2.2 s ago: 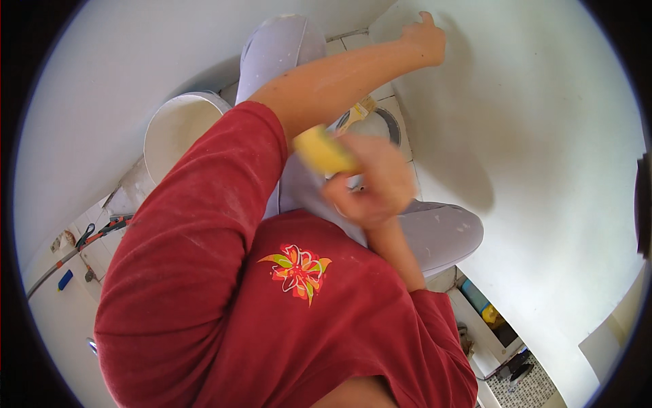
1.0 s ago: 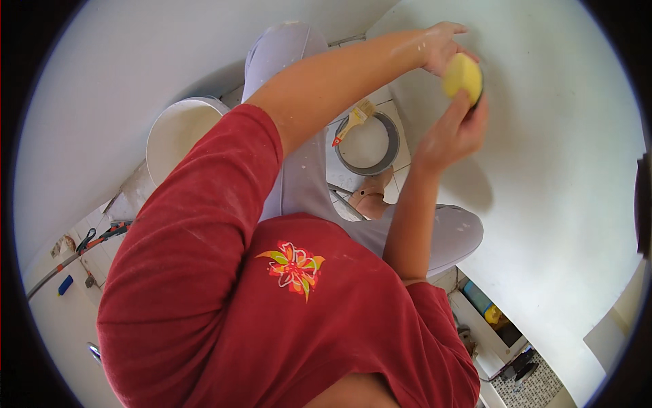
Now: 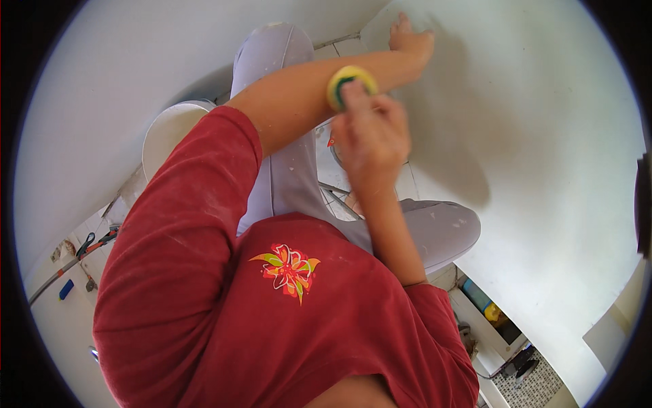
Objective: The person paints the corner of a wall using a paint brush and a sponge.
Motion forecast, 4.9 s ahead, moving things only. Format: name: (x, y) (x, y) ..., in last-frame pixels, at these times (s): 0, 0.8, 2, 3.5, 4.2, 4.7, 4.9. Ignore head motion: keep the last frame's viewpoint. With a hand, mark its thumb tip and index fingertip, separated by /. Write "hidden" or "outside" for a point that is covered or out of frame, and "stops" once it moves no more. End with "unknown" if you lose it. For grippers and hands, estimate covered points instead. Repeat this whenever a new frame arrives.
round yellow sponge: (351, 89) (340, 118) (469, 104) (432, 87) (412, 95) (419, 108) (378, 125)
left hand: (430, 36)/(403, 21) (426, 20)/(410, 28) (461, 33)/(479, 65) (446, 84)/(476, 58) (440, 25)/(469, 61) (441, 11)/(486, 53) (477, 23)/(485, 39)
right hand: (351, 115)/(360, 84) (345, 133)/(347, 109) (466, 115)/(478, 104) (436, 98)/(440, 87) (418, 111)/(421, 101) (429, 109)/(434, 105) (400, 128)/(399, 120)

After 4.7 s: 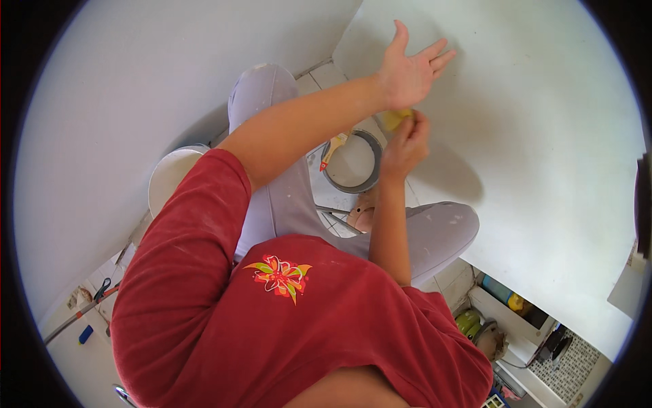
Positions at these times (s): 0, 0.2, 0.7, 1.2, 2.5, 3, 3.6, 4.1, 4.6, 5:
round yellow sponge: (397, 117) (362, 142) (442, 188) (438, 184) (417, 200) (368, 149) (331, 120) (355, 132) (354, 129) (352, 137)
wooden paint brush with red tip: (336, 143) (336, 143) (336, 143) (336, 143) (336, 143) (336, 143) (336, 143) (356, 133) (420, 169) (513, 282)
left hand: (396, 21)/(449, 50) (428, 24)/(445, 37) (296, 142)/(287, 95) (293, 186)/(228, 126) (336, 168)/(333, 132) (381, 154)/(370, 135) (336, 111)/(321, 105) (346, 123)/(340, 114) (351, 121)/(351, 113) (348, 127)/(348, 121)
right hand: (406, 116)/(410, 112) (383, 141)/(381, 133) (458, 191)/(453, 185) (455, 189)/(450, 180) (440, 206)/(434, 190) (391, 250)/(418, 239) (447, 173)/(460, 177) (330, 154)/(334, 158) (433, 190)/(436, 187) (517, 278)/(525, 273)

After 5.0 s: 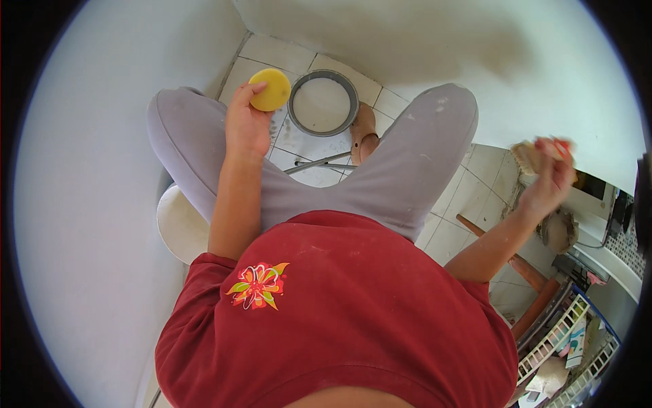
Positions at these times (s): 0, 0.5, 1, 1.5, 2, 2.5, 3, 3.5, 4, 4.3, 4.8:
round yellow sponge: (269, 90) (272, 93) (277, 94) (280, 94) (276, 92) (240, 111) (270, 111) (295, 106) (298, 96) (310, 97) (295, 93)
wooden paint brush with red tip: (540, 154) (469, 141) (466, 139) (405, 205) (378, 231) (358, 229) (396, 226) (451, 143) (492, 160) (462, 127) (379, 125)
left hand: (256, 85)/(257, 79) (262, 86)/(264, 80) (268, 85)/(270, 81) (272, 86)/(275, 79) (275, 83)/(276, 79) (244, 101)/(242, 100) (272, 102)/(269, 99) (296, 98)/(293, 91) (298, 89)/(294, 82) (307, 91)/(302, 83) (295, 85)/(291, 79)
right hand: (547, 147)/(553, 136) (457, 136)/(472, 114) (455, 153)/(467, 136) (429, 199)/(430, 187) (397, 221)/(396, 222) (345, 225)/(359, 235) (392, 222)/(403, 222) (465, 137)/(466, 129) (506, 159)/(508, 158) (456, 116)/(471, 107) (363, 131)/(373, 84)

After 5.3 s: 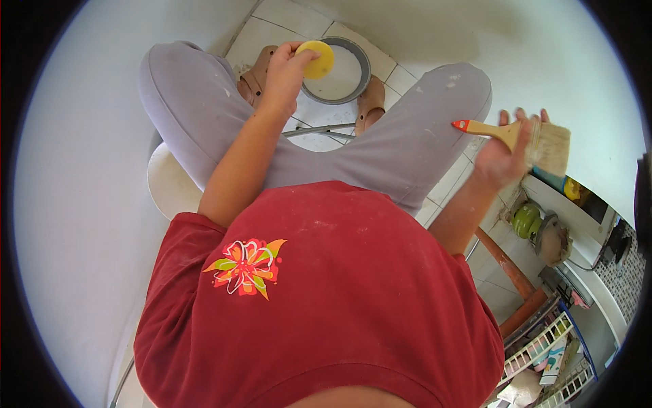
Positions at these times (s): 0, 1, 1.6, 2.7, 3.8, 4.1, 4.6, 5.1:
round yellow sponge: (315, 59) (326, 62) (326, 49) (344, 95) hidden hidden hidden hidden
wooden paint brush with red tip: (515, 137) (416, 81) (404, 80) (360, 49) (241, 16) (241, 38) (270, 27) (266, 26)
left hand: (315, 52)/(310, 46) (328, 55)/(323, 48) (324, 44)/(316, 39) (366, 67)/(371, 68) (253, 26)/(259, 23) (257, 53)/(266, 51) (274, 53)/(284, 46) (270, 55)/(279, 48)
right hand: (530, 124)/(538, 111) (427, 94)/(457, 72) (430, 76)/(434, 65) (427, 75)/(410, 39) (348, 52)/(356, 51) (328, 99)/(332, 90) (340, 91)/(342, 94) (343, 87)/(345, 89)

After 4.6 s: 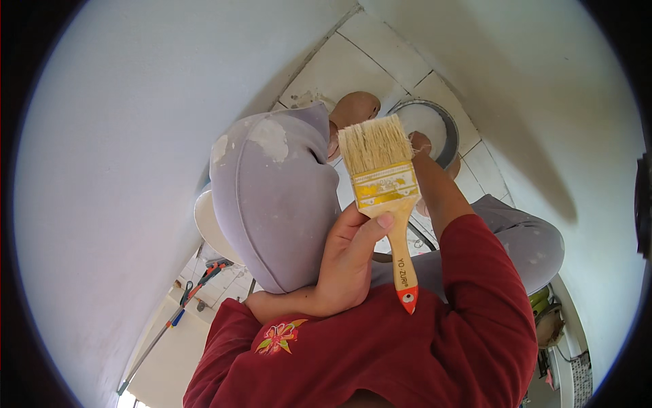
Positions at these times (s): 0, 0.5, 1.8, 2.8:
wooden paint brush with red tip: (389, 200) (382, 194) (407, 212) (400, 213)
left hand: (380, 217)/(390, 195) (375, 219)/(385, 197) (400, 221)/(413, 206) (391, 222)/(401, 201)
right hand: (408, 142)/(408, 145) (410, 133)/(411, 134) (417, 126)/(417, 127) (398, 136)/(398, 134)

